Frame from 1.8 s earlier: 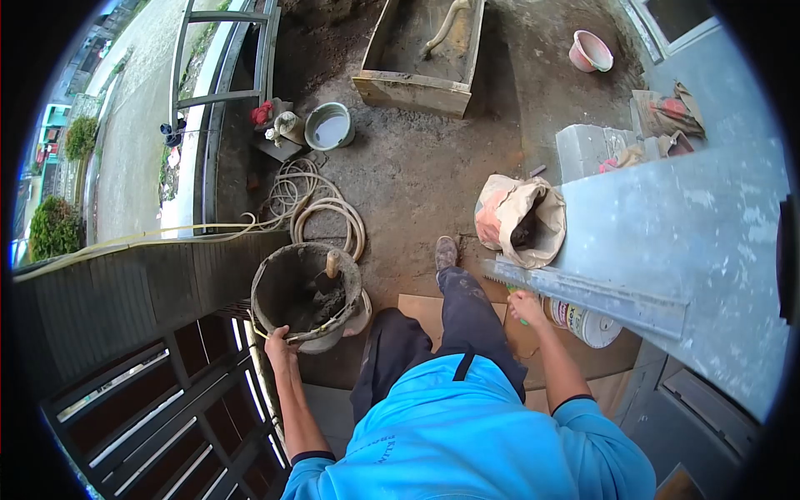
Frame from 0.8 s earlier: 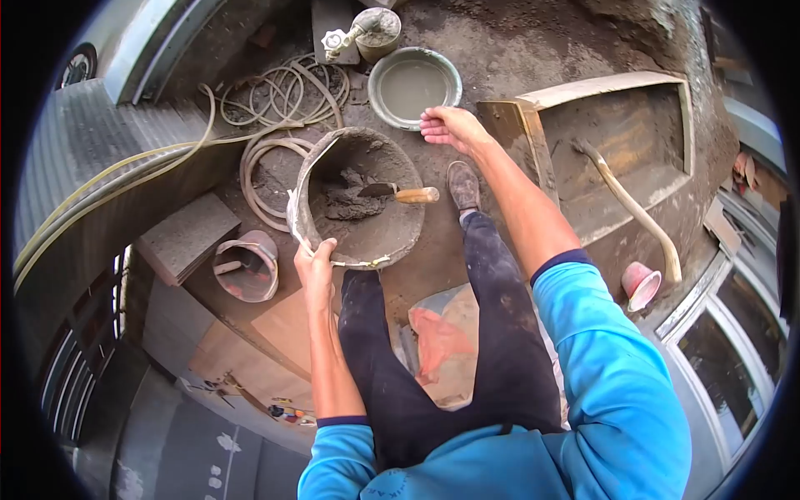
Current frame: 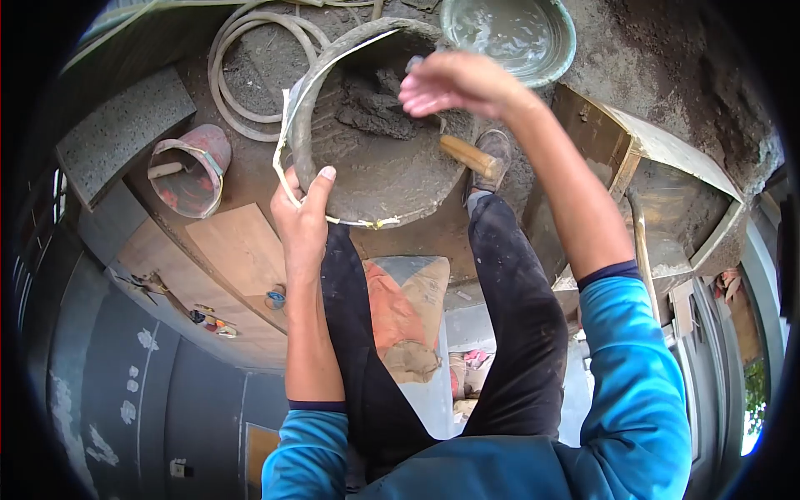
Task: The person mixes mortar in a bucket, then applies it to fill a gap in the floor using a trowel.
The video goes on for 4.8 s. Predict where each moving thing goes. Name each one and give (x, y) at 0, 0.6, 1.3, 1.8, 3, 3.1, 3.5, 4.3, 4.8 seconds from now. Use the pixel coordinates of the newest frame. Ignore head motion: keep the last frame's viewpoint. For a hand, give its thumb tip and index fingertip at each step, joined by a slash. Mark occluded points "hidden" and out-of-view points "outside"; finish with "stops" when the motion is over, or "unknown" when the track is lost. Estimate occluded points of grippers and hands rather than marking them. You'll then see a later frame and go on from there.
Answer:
gray mortar bucket: (378, 122) (342, 136) (345, 129) (343, 129) (353, 130) (352, 129) (342, 135) (349, 122) (358, 126)
wooden-handled trowel: (442, 135) (422, 95) (400, 122) (395, 99) (407, 99) (385, 105) (415, 80) (409, 134) (371, 154)
left hand: (328, 168)/(327, 174) (308, 148)/(307, 160) (308, 148)/(306, 160) (312, 141)/(308, 152) (311, 140)/(306, 146) (308, 137)/(303, 141) (310, 139)/(303, 160) (308, 133)/(304, 147) (309, 137)/(307, 153)
right hand: (422, 69)/(418, 83) (432, 128)/(436, 126) (407, 142)/(406, 139) (401, 124)/(403, 122) (395, 125)/(416, 117) (380, 132)/(402, 126) (411, 116)/(418, 113) (425, 147)/(428, 147) (380, 170)/(384, 161)

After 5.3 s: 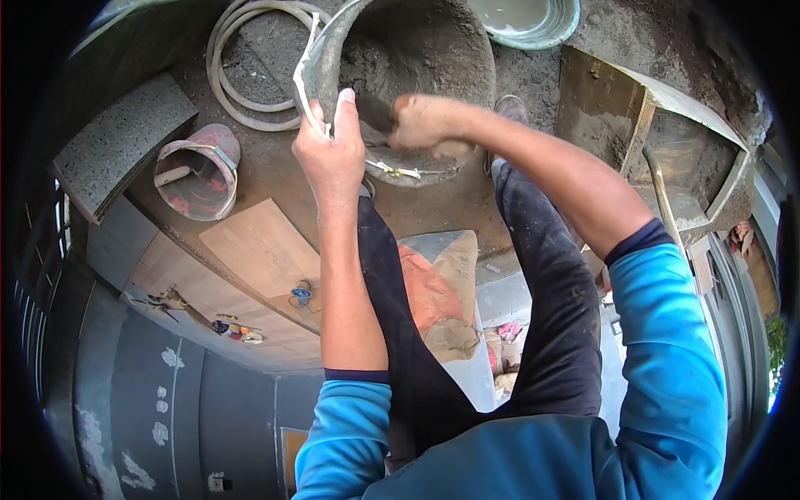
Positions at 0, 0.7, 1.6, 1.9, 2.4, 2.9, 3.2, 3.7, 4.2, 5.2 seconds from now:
gray mortar bucket: (400, 81) (402, 85) (404, 85) (400, 87) (405, 90) (406, 89) (410, 91) (416, 88) (411, 86) (403, 91)
wooden-handled trowel: (392, 120) (388, 107) (402, 114) (393, 126) (417, 72) (411, 94) (401, 47) (362, 75) (341, 104) (391, 41)
left hand: (350, 93)/(344, 106) (339, 93)/(339, 108) (345, 91)/(346, 106) (332, 96)/(334, 103) (347, 92)/(340, 121) (347, 94)/(347, 104) (349, 92)/(349, 102) (346, 91)/(347, 99) (338, 91)/(336, 94) (347, 92)/(344, 118)
right hand: (400, 130)/(409, 123) (409, 125)/(404, 123) (411, 133)/(420, 132) (389, 129)/(410, 132) (419, 107)/(416, 105) (421, 113)/(416, 111) (404, 83)/(408, 83) (387, 97)/(388, 100) (378, 119)/(375, 118) (399, 84)/(401, 79)

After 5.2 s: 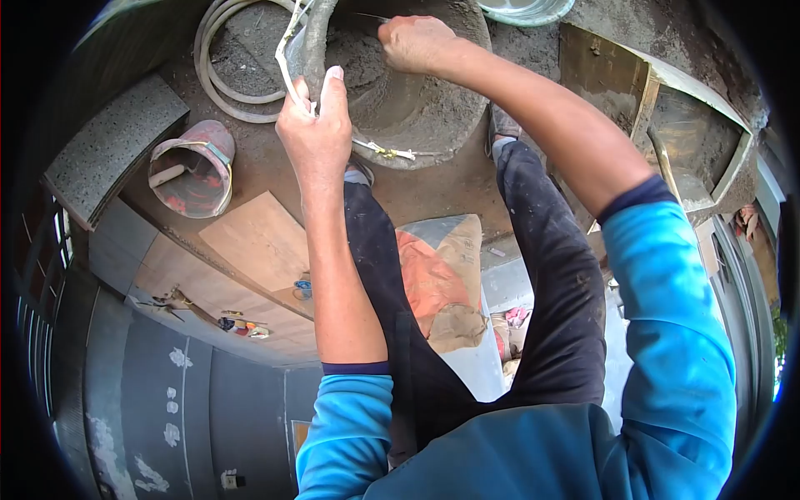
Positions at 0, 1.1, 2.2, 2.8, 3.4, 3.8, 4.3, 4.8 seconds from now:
gray mortar bucket: (394, 67) (390, 67) (298, 471) (230, 441) (260, 404) (229, 390) (178, 366) (149, 366)
wooden-handled trowel: (380, 20) (417, 29) (463, 218) outside (200, 310) (71, 334) (68, 351) (52, 311)
left hand: (334, 72)/(332, 100) (335, 70)/(331, 93) (265, 454)/(260, 439) (261, 450)/(260, 444) (277, 424)/(282, 417) (241, 408)/(251, 402) (190, 384)/(198, 378) (154, 379)/(160, 375)
right hand: (391, 64)/(393, 59) (436, 63)/(439, 63) (526, 271)/(537, 246) outside (230, 342)/(233, 332) (75, 340)/(76, 341) (71, 353)/(71, 357) (53, 315)/(52, 314)

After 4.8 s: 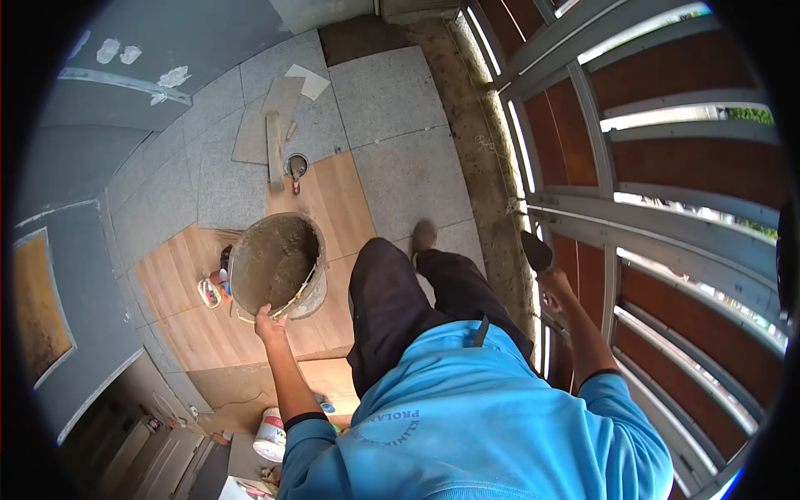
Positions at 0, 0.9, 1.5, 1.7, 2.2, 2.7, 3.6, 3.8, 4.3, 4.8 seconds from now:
gray mortar bucket: (278, 267) (334, 191) (343, 188) (336, 198) (336, 214) (335, 210) (333, 207) stops
wooden-handled trowel: (541, 265) (467, 38) (402, 26) (395, 28) (411, 32) (415, 36) (413, 30) (389, 32) (377, 42) (367, 33)
left hand: (268, 304)/(265, 303) (331, 221)/(330, 224) (326, 202)/(329, 214) (312, 206)/(315, 218) (316, 221)/(320, 233) (321, 219)/(324, 232) (310, 215)/(311, 228) (309, 216)/(310, 228) (308, 214)/(308, 225) (305, 211)/(307, 221)
right hand: (539, 281)/(540, 289) (476, 44)/(481, 45) (405, 29)/(407, 26) (397, 30)/(398, 26) (417, 34)/(417, 31) (419, 40)/(419, 37) (412, 32)/(419, 37) (392, 37)/(397, 40) (379, 48)/(383, 49) (365, 40)/(368, 42)

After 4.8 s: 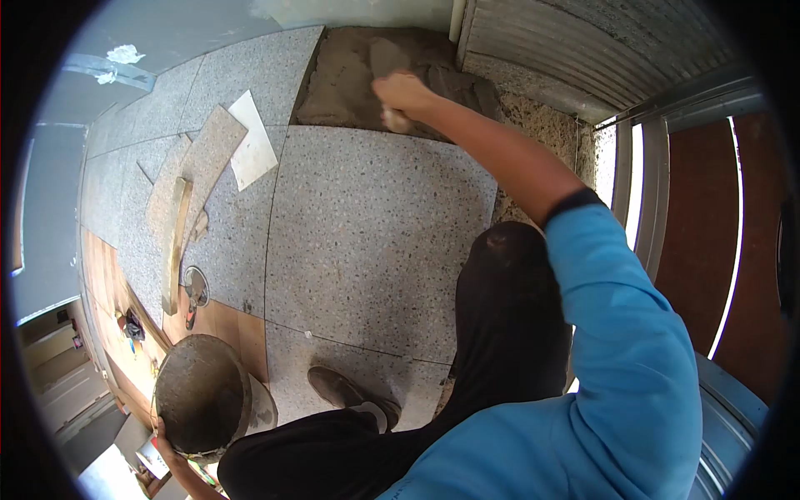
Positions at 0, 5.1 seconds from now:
wooden-handled trowel: (391, 75) (515, 124)
right hand: (379, 92)/(385, 101) (524, 142)/(530, 140)

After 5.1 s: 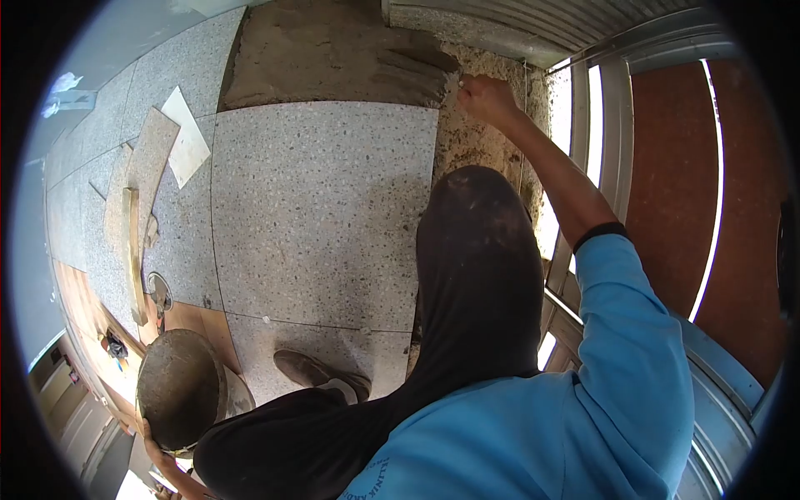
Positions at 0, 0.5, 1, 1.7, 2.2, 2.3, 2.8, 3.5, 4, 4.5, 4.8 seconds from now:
wooden-handled trowel: (450, 72) (459, 50) (323, 62) (414, 77) (444, 62) (448, 61) (456, 51) (444, 88) (440, 96) (451, 63) (446, 46)
right hand: (461, 91)/(469, 88) (464, 67)/(470, 62) (315, 80)/(329, 86) (414, 84)/(423, 99) (456, 80)/(462, 73) (459, 74)/(464, 66) (467, 65)/(470, 62) (451, 99)/(457, 97) (450, 109)/(456, 103) (459, 78)/(465, 76) (459, 64)/(465, 60)

